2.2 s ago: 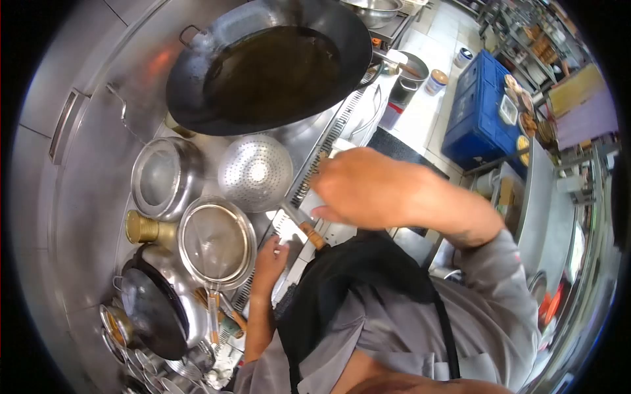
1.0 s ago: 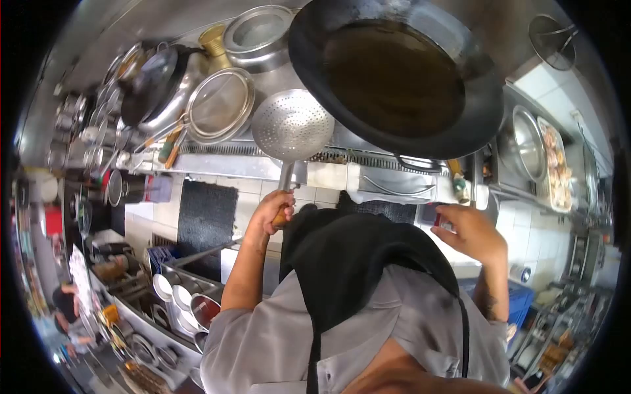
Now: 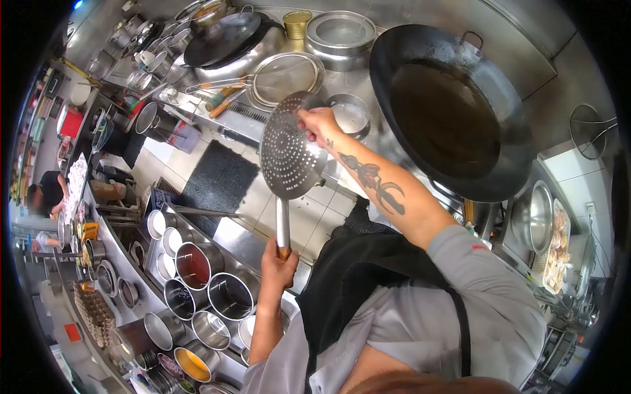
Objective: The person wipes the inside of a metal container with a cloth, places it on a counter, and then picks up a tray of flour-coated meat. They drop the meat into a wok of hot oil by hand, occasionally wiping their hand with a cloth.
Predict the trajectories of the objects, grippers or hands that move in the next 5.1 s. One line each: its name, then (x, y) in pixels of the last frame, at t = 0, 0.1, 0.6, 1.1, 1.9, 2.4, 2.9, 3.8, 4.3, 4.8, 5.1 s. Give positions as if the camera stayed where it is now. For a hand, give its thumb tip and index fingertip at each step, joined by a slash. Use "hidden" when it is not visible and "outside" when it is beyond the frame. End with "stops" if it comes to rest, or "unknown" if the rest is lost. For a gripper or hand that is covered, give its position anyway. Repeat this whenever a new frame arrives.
perforated steel skimmer with wooden handle: (293, 146) (294, 147) (337, 120) (347, 103) stops
nested round mesh strainers with wooden handles: (286, 79) (286, 79) (286, 79) (286, 79) (284, 83) (273, 45) (528, 138) (547, 219) stops
left hand: (294, 252)/(286, 242) (293, 252)/(285, 242) (313, 196)/(315, 191) (326, 154)/(325, 164) (225, 102)/(224, 100) (226, 109)/(217, 105) (494, 209)/(491, 189) (544, 275)/(539, 272) (499, 210)/(496, 203) (473, 245)/(479, 233) (409, 298)/(402, 284)
right hand: (295, 113)/(299, 119) (295, 114)/(298, 119) (412, 224)/(415, 226) (439, 290)/(438, 299) (447, 279)/(446, 287) (453, 288)/(452, 294) (456, 310)/(454, 312) (457, 327)/(460, 325) (474, 296)/(477, 291) (474, 280)/(477, 271) (431, 271)/(431, 257)

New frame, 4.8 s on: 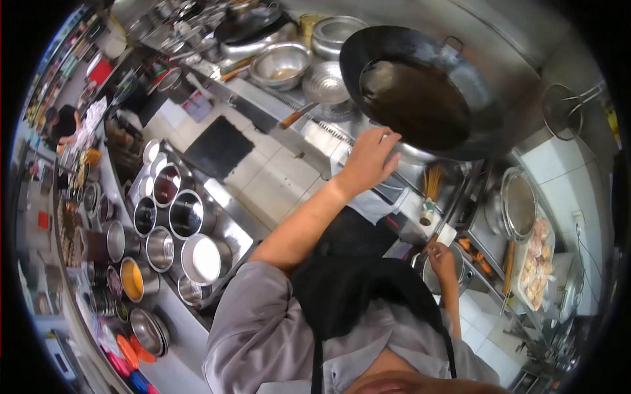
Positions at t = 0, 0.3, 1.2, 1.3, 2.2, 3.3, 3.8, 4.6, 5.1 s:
small cylindrical steel container: (191, 290) (191, 290) (191, 290) (191, 290) (191, 290) (191, 290) (186, 290) (255, 263) (247, 206)
white cloth with red print: (373, 200) (373, 200) (355, 209) (352, 209) (354, 205) (349, 222) (352, 218) (353, 212) (360, 205)
left hand: (397, 155)/(398, 137) (341, 233)/(334, 210) (266, 314)/(246, 302) (263, 312)/(246, 300) (259, 327)/(244, 316) (197, 298)/(201, 293) (191, 297)/(194, 299) (253, 279)/(255, 285) (250, 237)/(249, 246)
right hand: (428, 250)/(432, 242) (384, 241)/(387, 230) (377, 222)/(379, 225) (376, 225)/(378, 227) (376, 225)/(375, 229) (382, 232)/(384, 238) (380, 234)/(381, 238) (366, 226)/(369, 228) (373, 225)/(372, 225)

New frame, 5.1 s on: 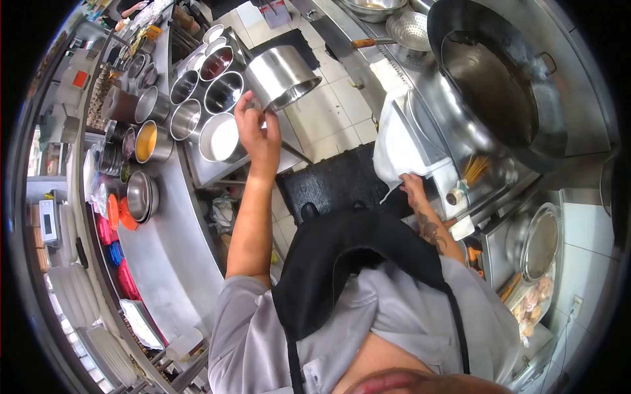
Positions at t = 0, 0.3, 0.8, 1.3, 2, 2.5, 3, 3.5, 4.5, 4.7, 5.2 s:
small cylindrical steel container: (282, 77) (284, 63) (298, 81) (285, 104) (327, 146) (382, 160) (383, 155) (384, 146) (393, 141) (385, 140) (392, 136)
white cloth with red print: (397, 148) (396, 146) (390, 151) (402, 133) (383, 146) (404, 143) (398, 121) (391, 116) (399, 151) (399, 135) (408, 140)
left hand: (272, 110)/(267, 118) (268, 99)/(267, 98) (277, 111)/(278, 110) (268, 134)/(267, 135) (312, 155)/(309, 160) (370, 162)/(367, 166) (368, 154)/(367, 156) (374, 142)/(372, 144) (382, 146)/(381, 148) (376, 149)/(377, 150) (361, 118)/(363, 129)
right hand: (401, 176)/(400, 176) (408, 166)/(404, 164) (404, 164)/(400, 161) (406, 166)/(411, 173) (389, 161)/(377, 155) (388, 189)/(389, 182) (396, 135)/(395, 127) (392, 153)/(394, 146) (379, 148)/(377, 146) (382, 144)/(378, 145) (377, 159)/(382, 156)

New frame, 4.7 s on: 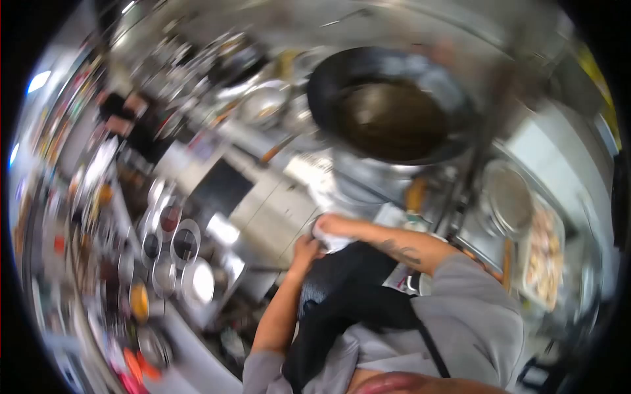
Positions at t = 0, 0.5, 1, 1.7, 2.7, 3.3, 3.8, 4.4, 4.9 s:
small cylindrical steel container: (318, 230) (322, 222) (314, 230) (301, 221) (327, 231) (327, 234) (325, 229) (327, 232) (321, 227)
white cloth with red print: (330, 217) (339, 216) (340, 226) (324, 209) (338, 211) (319, 204) (334, 205) (337, 209) (333, 206)
left hand: (318, 239)/(320, 239) (295, 221)/(303, 227) (294, 224)/(315, 221) (278, 220)/(303, 211) (310, 224)/(331, 224) (306, 228)/(329, 227) (305, 223)/(326, 222) (306, 228)/(328, 227) (301, 222)/(322, 220)
right hand: (321, 232)/(318, 234) (324, 246)/(327, 240) (313, 258)/(313, 248) (336, 211)/(334, 207) (325, 233)/(321, 231) (320, 205)/(317, 202) (325, 231)/(322, 229) (327, 242)/(327, 241) (319, 237)/(319, 238)

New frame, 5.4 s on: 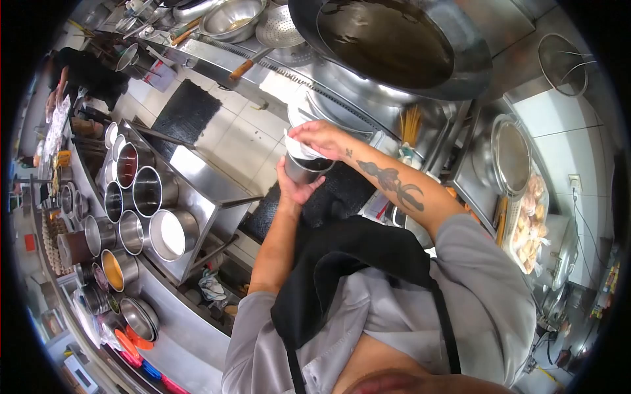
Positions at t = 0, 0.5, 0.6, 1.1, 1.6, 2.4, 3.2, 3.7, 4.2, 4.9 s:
small cylindrical steel container: (307, 164) (297, 155) (284, 149) (299, 152) (302, 156) (295, 152) (308, 159) (308, 161) (300, 160) (301, 159)
white cloth with red print: (301, 140) (306, 134) (313, 144) (323, 134) (327, 136) (316, 131) (314, 126) (321, 132) (315, 138) (313, 127)
left hand: (282, 157)/(307, 152) (268, 156)/(295, 149) (254, 154)/(279, 144) (277, 145)/(299, 138) (276, 151)/(303, 146) (271, 152)/(298, 144) (284, 157)/(312, 153) (282, 155)/(309, 153) stops
right hand: (294, 141)/(288, 137) (308, 140)/(310, 134) (311, 147)/(314, 144) (309, 174)/(301, 165) (303, 167)/(303, 166) (297, 160)/(289, 156) (305, 167)/(301, 167) (304, 162)/(303, 161) (298, 170)/(294, 173) (291, 150)/(287, 154)

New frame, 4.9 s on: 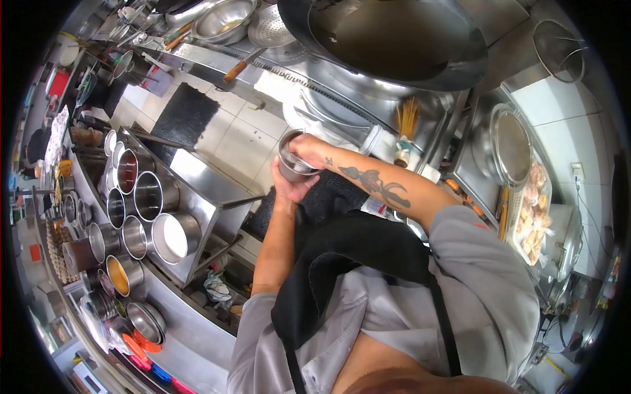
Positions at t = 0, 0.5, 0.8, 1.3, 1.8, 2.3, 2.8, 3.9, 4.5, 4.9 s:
white cloth with red print: (308, 125) (311, 129) (309, 126) (314, 127) (317, 125) (305, 120) (308, 125) (310, 125) (292, 136) (298, 128)
right hand: (287, 149)/(284, 152) (304, 166)/(301, 163) (300, 162)/(299, 162) (301, 167)/(301, 170) (296, 166)/(295, 169) (299, 161)/(300, 159) (297, 160)/(293, 160) (295, 160)/(291, 162) (287, 142)/(282, 141) (286, 144)/(283, 140)

